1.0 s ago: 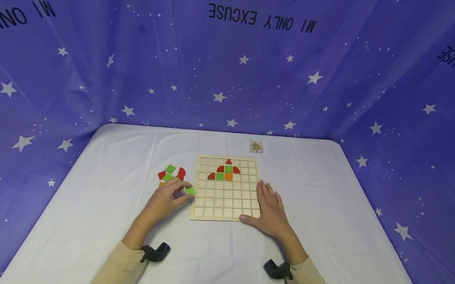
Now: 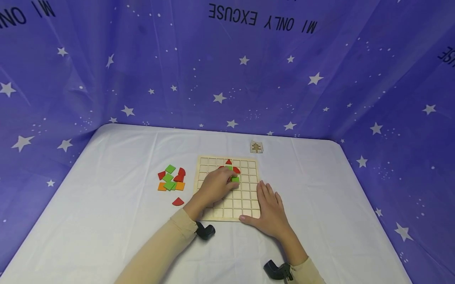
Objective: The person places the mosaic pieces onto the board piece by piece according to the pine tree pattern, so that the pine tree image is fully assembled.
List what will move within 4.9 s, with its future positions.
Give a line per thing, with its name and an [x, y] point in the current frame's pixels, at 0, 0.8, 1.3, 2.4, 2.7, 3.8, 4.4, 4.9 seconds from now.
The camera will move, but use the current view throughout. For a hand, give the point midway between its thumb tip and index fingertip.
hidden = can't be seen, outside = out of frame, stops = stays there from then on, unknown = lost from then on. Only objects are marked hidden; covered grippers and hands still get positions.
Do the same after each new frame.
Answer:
left hand: [237, 181] [239, 181] [239, 179] [238, 179] [238, 179] [194, 193] [179, 204] [177, 209]

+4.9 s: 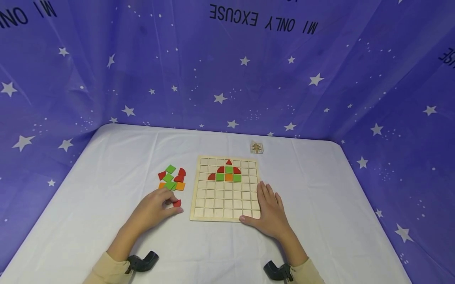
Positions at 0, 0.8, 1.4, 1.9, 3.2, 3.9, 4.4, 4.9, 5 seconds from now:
red quarter-circle tile: [177, 204] [175, 205] [175, 206] [178, 203] [242, 176] [245, 180] stops
left hand: [177, 209] [174, 208] [174, 210] [176, 206] [242, 177] [245, 180] stops

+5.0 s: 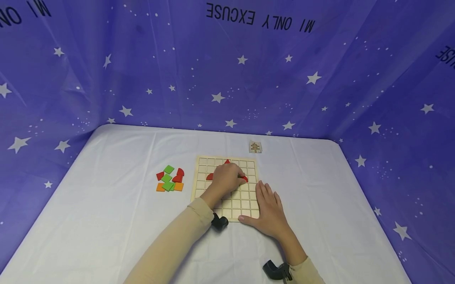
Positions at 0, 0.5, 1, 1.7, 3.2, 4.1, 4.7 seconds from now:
red quarter-circle tile: [179, 176] [179, 176] [179, 176] [179, 176] [179, 178] [183, 185] [180, 187]
left hand: [244, 179] [245, 179] [244, 178] [235, 175] [179, 186] stops

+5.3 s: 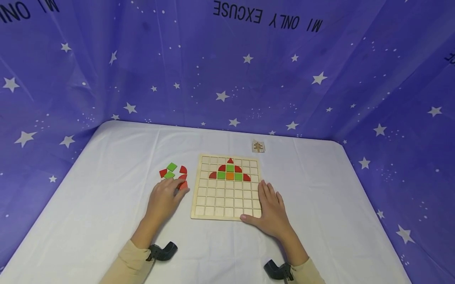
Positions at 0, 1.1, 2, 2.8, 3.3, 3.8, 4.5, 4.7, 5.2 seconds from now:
red quarter-circle tile: [183, 185] [219, 185] stops
left hand: [185, 187] [221, 187] [223, 187] [224, 186] [223, 185] [222, 187] stops

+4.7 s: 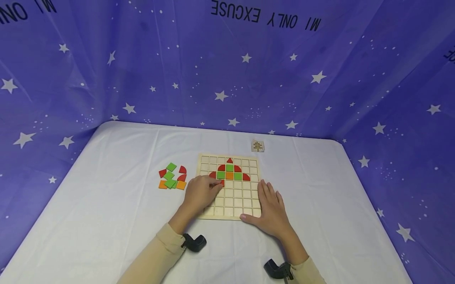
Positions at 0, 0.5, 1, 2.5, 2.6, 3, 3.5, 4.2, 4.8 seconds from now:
green square tile: [171, 184] [171, 184] hidden [175, 184] [177, 184] [177, 183] [191, 181] [229, 186] [230, 186]
left hand: [221, 185] [219, 185] [181, 179] [175, 185] [176, 185] [177, 186] [191, 183] [230, 188] [231, 187]

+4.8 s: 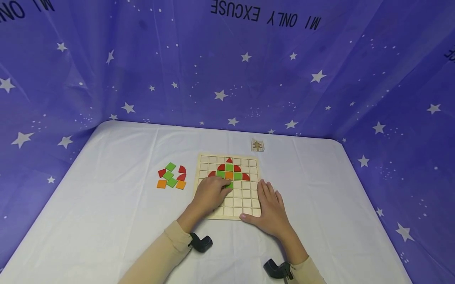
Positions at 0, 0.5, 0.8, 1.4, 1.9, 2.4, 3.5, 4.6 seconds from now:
left hand: [231, 187] [231, 185] [231, 185] [230, 184] [230, 185] [216, 184] [182, 177] [187, 182]

